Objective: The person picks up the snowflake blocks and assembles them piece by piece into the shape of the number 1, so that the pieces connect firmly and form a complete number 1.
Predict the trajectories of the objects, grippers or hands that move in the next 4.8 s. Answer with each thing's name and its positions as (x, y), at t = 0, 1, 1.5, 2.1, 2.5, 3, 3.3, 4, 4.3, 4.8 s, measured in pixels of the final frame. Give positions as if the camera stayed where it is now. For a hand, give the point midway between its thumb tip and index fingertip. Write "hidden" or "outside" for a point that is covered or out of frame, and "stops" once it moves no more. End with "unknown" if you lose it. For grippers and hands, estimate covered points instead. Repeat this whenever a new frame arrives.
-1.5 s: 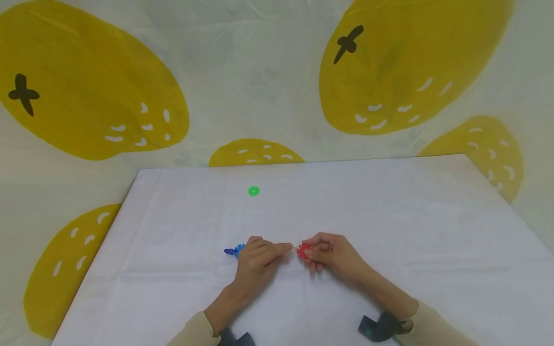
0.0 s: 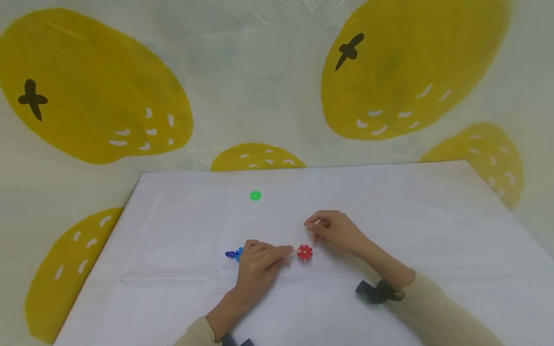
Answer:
green snowflake block: (255, 195) (255, 195) (255, 196) (254, 196) (254, 195) (256, 198) (258, 200) (264, 204) (270, 205) (277, 207)
right hand: (311, 229) (268, 201) (263, 202) (263, 205) (260, 206) (262, 206) (267, 207) (270, 206) (275, 209) (279, 211)

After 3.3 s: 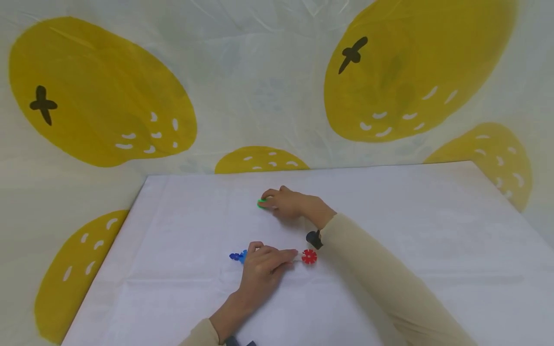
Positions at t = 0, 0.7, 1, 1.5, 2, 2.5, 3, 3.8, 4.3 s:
green snowflake block: (261, 203) (267, 207) (273, 208) (280, 210) (285, 210) (296, 220) (306, 233) (308, 246) (306, 247)
red snowflake block: (309, 257) (309, 257) (309, 256) (309, 256) (308, 256) (303, 249) (298, 248) stops
multicolored snowflake block chain: (266, 256) (266, 256) (266, 256) (265, 256) (264, 255) (261, 252) (256, 254) stops
left hand: (302, 261) (302, 261) (302, 261) (301, 261) (301, 258) (296, 252) (291, 251) (296, 250) (295, 250)
right hand: (270, 210) (274, 209) (278, 211) (282, 213) (290, 212) (305, 220) (315, 235) (316, 247) (315, 250)

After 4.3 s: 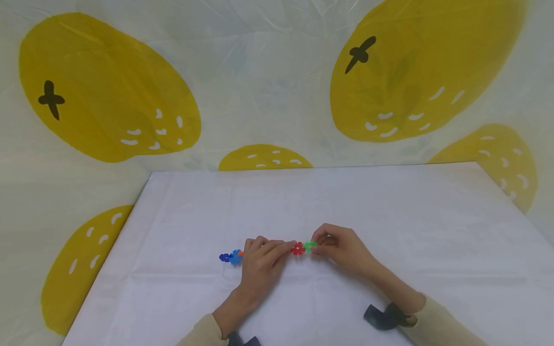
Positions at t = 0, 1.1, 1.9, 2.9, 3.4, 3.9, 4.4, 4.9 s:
green snowflake block: (310, 246) (308, 249) (307, 247) (319, 234) (321, 232) (317, 228) (310, 214) (305, 203)
red snowflake block: (298, 248) (297, 251) (297, 250) (309, 238) (311, 237) (308, 234) (303, 223) (301, 214)
multicolored snowflake block chain: (255, 253) (255, 254) (255, 253) (267, 245) (271, 252) (269, 254) (273, 254) (284, 250)
left hand: (299, 249) (299, 253) (301, 254) (287, 241) (280, 245) (281, 255) (285, 255) (298, 249)
right hand: (318, 249) (318, 257) (318, 254) (329, 239) (331, 234) (325, 230) (318, 215) (310, 205)

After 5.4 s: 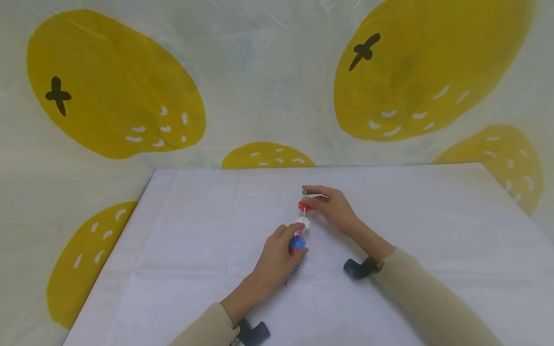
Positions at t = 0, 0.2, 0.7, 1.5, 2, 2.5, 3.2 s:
multicolored snowflake block chain: (298, 244) (300, 241) (305, 236) stops
left hand: (311, 240) (313, 237) (316, 231) stops

